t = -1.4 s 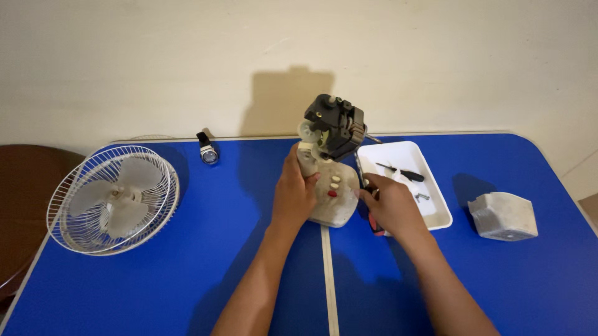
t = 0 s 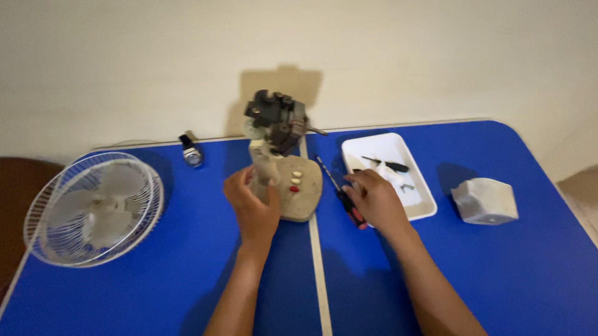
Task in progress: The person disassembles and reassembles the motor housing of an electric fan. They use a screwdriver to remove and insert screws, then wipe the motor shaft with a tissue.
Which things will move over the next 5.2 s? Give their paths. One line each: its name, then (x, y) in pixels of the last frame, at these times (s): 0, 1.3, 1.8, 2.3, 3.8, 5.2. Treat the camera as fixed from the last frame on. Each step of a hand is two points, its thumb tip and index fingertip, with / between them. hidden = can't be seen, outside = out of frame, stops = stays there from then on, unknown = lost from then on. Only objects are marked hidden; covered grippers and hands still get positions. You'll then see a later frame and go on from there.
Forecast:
white plastic tray: (390, 177) (385, 176) (392, 188) stops
crumpled white tissue: (385, 171) (389, 171) (407, 163) (394, 155) stops
long metal screw: hidden hidden hidden hidden (413, 200) (380, 173)
left hand: (273, 180)/(250, 166) (368, 193)/(363, 185) (364, 205)/(363, 198) (362, 203)/(364, 194) (379, 190)/(383, 181) (341, 180)/(344, 170)
right hand: (347, 190)/(349, 180) (392, 181)/(393, 169) (400, 169)/(405, 160) (389, 183)/(386, 175) (414, 194)/(411, 188) (383, 176)/(383, 171)

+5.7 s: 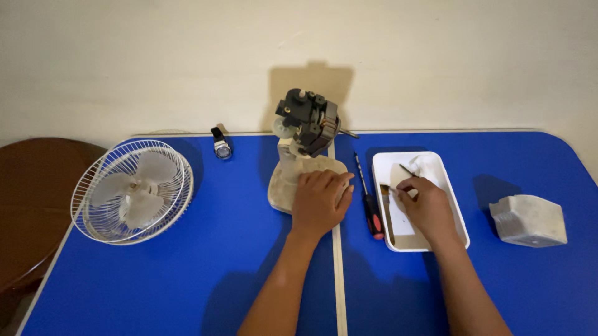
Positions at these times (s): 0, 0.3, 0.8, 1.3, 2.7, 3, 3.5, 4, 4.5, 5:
fan base with exposed motor: (301, 152) (301, 152) (301, 152) (301, 152) (301, 152) (301, 152) (308, 160) (296, 179) (294, 185) (292, 188)
long metal screw: (393, 189) (394, 191) (393, 194) (393, 194) (393, 191) (397, 173) (363, 150) (339, 156) (317, 145) (319, 147)
left hand: (350, 189)/(349, 177) (350, 190)/(350, 179) (376, 203)/(379, 192) (378, 209)/(382, 197) (380, 210)/(384, 198) (363, 185)/(369, 176) (336, 146)/(306, 103) (283, 138)/(270, 112) (281, 146)/(278, 118) (290, 158)/(280, 121)
right hand: (399, 193)/(400, 186) (397, 197)/(401, 189) (446, 200)/(449, 193) (406, 204)/(406, 196) (401, 195)/(403, 191) (402, 180)/(402, 175) (369, 154)/(371, 149) (345, 167)/(349, 157) (327, 154)/(328, 142) (329, 154)/(329, 144)

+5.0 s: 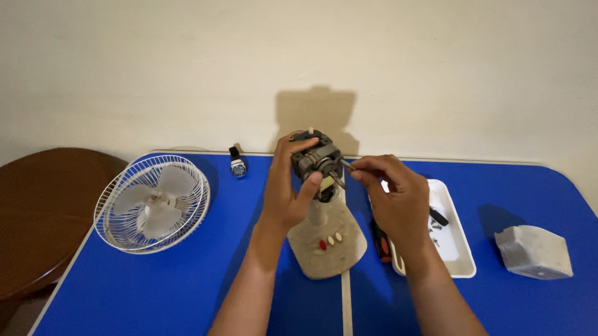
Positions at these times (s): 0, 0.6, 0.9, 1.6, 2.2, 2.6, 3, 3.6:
fan base with exposed motor: (320, 201) (321, 201) (325, 198) (325, 181) (328, 184) (328, 184) (327, 185) (318, 177)
long metal screw: (348, 164) (349, 167) (351, 183) (357, 175) (370, 180) (379, 188) (363, 192) (346, 181)
left hand: (322, 173)/(313, 141) (319, 174)/(302, 137) (325, 189)/(293, 156) (327, 172)/(300, 142) (324, 190)/(296, 165) (325, 195)/(301, 177) (324, 172)/(305, 143) (305, 139)/(286, 116)
right hand: (355, 171)/(355, 162) (357, 175)/(357, 165) (359, 192)/(359, 182) (364, 185)/(364, 177) (380, 185)/(373, 180) (390, 195)/(385, 190) (373, 196)/(371, 188) (356, 184)/(354, 175)

